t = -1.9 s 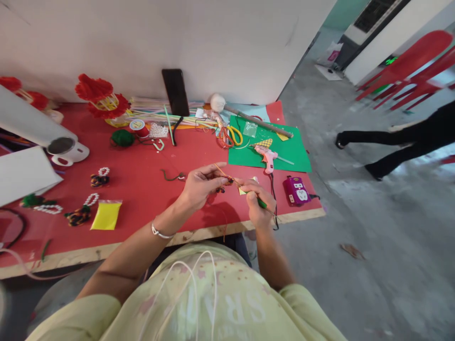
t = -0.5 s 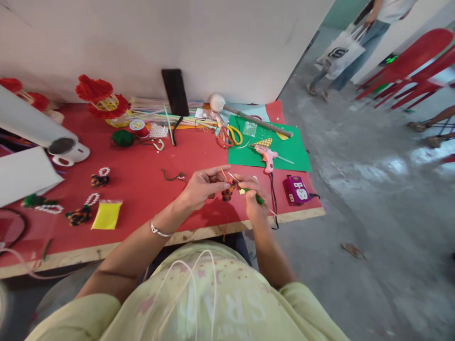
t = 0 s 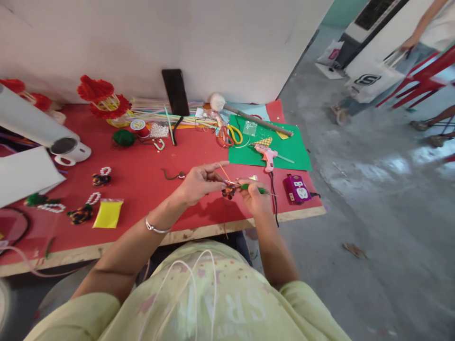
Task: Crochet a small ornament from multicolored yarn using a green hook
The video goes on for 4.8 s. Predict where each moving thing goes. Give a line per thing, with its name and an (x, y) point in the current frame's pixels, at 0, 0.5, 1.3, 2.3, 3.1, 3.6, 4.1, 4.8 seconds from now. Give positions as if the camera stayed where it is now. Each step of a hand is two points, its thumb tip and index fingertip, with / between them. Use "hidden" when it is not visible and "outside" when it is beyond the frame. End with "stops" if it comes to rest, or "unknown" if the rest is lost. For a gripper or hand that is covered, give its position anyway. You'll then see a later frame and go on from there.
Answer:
green crochet hook: (256, 189) (261, 192) (256, 199) (247, 204) (254, 206) (262, 193) (248, 182) (252, 177)
multicolored crochet piece with working yarn: (229, 191) (220, 191) (212, 196) (215, 200) (210, 200) (214, 202) (227, 195) (216, 192)
left hand: (228, 187)/(229, 162) (227, 187)/(227, 161) (224, 189)/(227, 169) (223, 182)/(224, 165) (220, 187)/(226, 171) (225, 196)/(236, 183) (232, 183)/(233, 166) (223, 182)/(227, 169)
right hand: (248, 185)/(238, 181) (241, 188)/(235, 186) (237, 199)/(232, 192) (231, 206)/(231, 188) (235, 209)/(235, 194) (254, 201)/(240, 195) (238, 184)/(224, 173) (253, 173)/(240, 177)

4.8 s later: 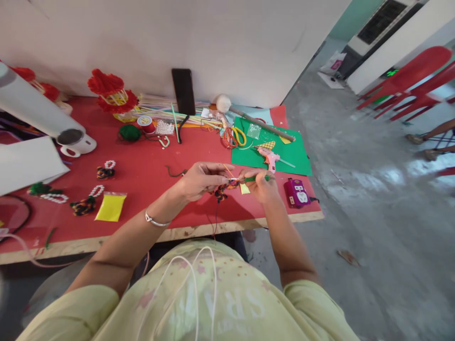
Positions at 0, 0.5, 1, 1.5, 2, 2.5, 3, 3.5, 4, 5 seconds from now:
green crochet hook: (257, 178) (254, 190) (242, 197) (263, 190) (263, 186) (253, 200) (252, 202) (253, 200) (260, 198) (264, 194)
multicolored crochet piece with working yarn: (223, 190) (222, 185) (224, 190) (220, 189) (221, 193) (223, 194) (224, 193) (226, 197) (222, 195) (230, 197)
left hand: (230, 181)/(234, 169) (230, 176)/(229, 162) (231, 173)/(233, 161) (227, 182)/(229, 172) (232, 183)/(235, 174) (229, 186)/(234, 169) (235, 180)/(236, 167) (236, 183)/(238, 167) (231, 184)/(234, 171) (236, 190)/(243, 175)
right hand: (259, 174)/(246, 177) (236, 185)/(231, 179) (228, 196)/(233, 182) (244, 188)/(235, 185) (259, 182)/(242, 183) (231, 193)/(233, 189) (234, 190)/(236, 184) (234, 188)/(236, 183) (237, 193)/(236, 185) (251, 192)/(243, 188)

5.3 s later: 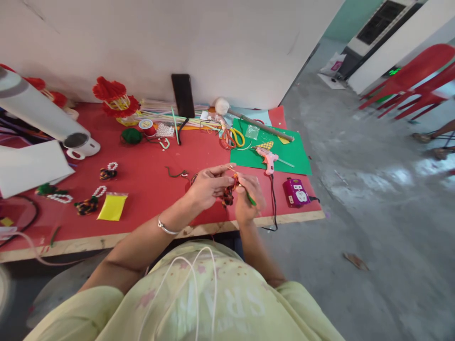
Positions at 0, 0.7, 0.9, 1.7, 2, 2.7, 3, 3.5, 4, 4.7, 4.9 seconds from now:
green crochet hook: (249, 197) (268, 196) (255, 193) (264, 187) (247, 197) (249, 188) (246, 201) (256, 198) (248, 203) (254, 202) (259, 202)
multicolored crochet piece with working yarn: (228, 195) (213, 200) (231, 197) (220, 194) (220, 189) (232, 197) (225, 182) (218, 194) (220, 190) (225, 201) (215, 196)
left hand: (236, 182)/(237, 168) (222, 193)/(231, 184) (232, 187)/(237, 173) (229, 189)/(231, 179) (231, 181)/(229, 174) (230, 185)/(231, 179) (233, 180)/(231, 170) (228, 184)/(229, 172) (231, 177)/(226, 162) (229, 186)/(232, 174) (229, 186)/(231, 175)
right hand: (238, 188)/(238, 181) (246, 201)/(242, 195) (244, 190)/(238, 185) (245, 191)/(239, 189) (228, 193)/(224, 188) (246, 185)/(236, 183) (233, 191)/(231, 184) (234, 199)/(231, 187) (233, 191)/(230, 183) (232, 199)/(231, 188) (237, 201)/(237, 189)

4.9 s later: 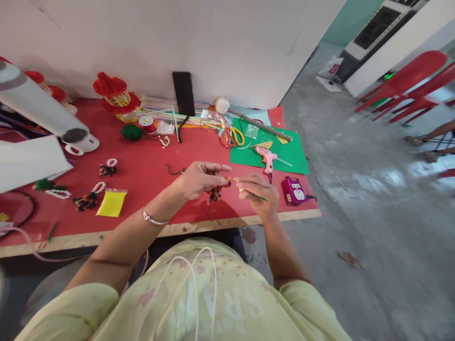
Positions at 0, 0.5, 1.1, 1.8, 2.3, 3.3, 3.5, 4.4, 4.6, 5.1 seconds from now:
green crochet hook: (259, 197) (267, 194) (266, 199) (244, 203) (262, 201) (250, 197) (257, 180) (257, 177) (253, 179) (250, 180)
multicolored crochet piece with working yarn: (215, 192) (215, 198) (215, 200) (224, 192) (219, 190) (229, 183) (228, 194) (221, 193) (228, 188) (231, 189)
left hand: (230, 182)/(231, 171) (228, 193)/(234, 182) (226, 190)/(236, 181) (237, 181)/(236, 173) (228, 186)/(232, 178) (236, 180)/(235, 172) (231, 186)/(234, 174) (227, 191)/(236, 182) (230, 186)/(235, 176) (231, 186)/(234, 169)
right hand: (238, 197)/(237, 185) (247, 195)/(242, 190) (247, 201)/(242, 194) (232, 192)/(234, 186) (239, 200)/(240, 188) (239, 186)/(238, 180) (255, 180)/(244, 180) (251, 177)/(243, 179) (247, 178)/(238, 180) (241, 179)/(240, 176)

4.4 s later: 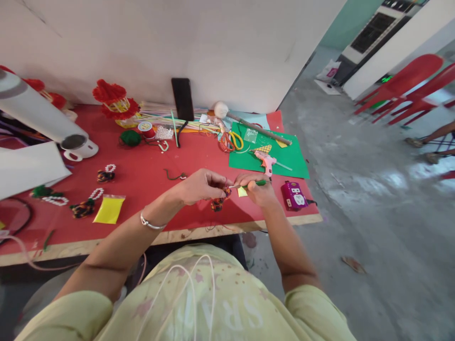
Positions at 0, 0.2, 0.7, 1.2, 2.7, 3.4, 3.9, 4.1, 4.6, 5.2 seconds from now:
green crochet hook: (256, 183) (252, 185) (249, 186) (253, 186) (248, 198) (257, 206) (261, 196) (245, 205) (262, 204) (251, 200)
multicolored crochet piece with working yarn: (220, 200) (226, 194) (229, 195) (227, 197) (221, 192) (217, 196) (217, 201) (229, 199) (215, 204) (226, 202)
left hand: (225, 198)/(234, 188) (228, 192)/(233, 181) (229, 193)/(233, 175) (229, 192)/(234, 180) (231, 189)/(233, 177) (227, 188)/(230, 179) (227, 194)/(233, 185) (231, 189)/(232, 174) (224, 194)/(232, 187) (231, 198)/(234, 190)
right hand: (249, 184)/(242, 185) (245, 184)/(237, 185) (240, 185)/(239, 182) (245, 188)/(240, 186) (233, 190)/(230, 187) (236, 205)/(236, 193) (249, 197)/(241, 194) (229, 196)/(230, 189) (242, 208)/(241, 195) (245, 199)/(236, 192)

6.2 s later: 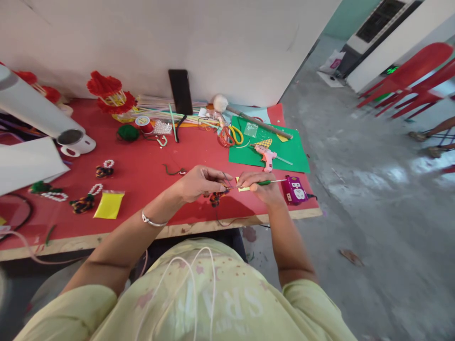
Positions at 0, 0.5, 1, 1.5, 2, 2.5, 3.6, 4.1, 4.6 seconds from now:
green crochet hook: (261, 183) (244, 211) (258, 189) (243, 202) (258, 199) (265, 192) (270, 198) (261, 193) (258, 188)
multicolored crochet piece with working yarn: (215, 197) (227, 187) (219, 195) (221, 191) (213, 197) (213, 203) (219, 199) (233, 190) (233, 188)
left hand: (227, 190)/(232, 180) (230, 185)/(232, 178) (225, 193)/(231, 186) (233, 183)/(230, 170) (228, 186)/(229, 176) (226, 195)/(230, 188) (232, 193)/(232, 189) (246, 187)/(245, 182) (245, 180)/(245, 174)
right hand: (249, 191)/(243, 187) (227, 198)/(227, 193) (247, 191)/(237, 191) (229, 190)/(228, 183) (239, 202)/(239, 189) (250, 196)/(242, 192) (250, 205)/(248, 194) (251, 190)/(245, 184) (249, 179)/(245, 177)

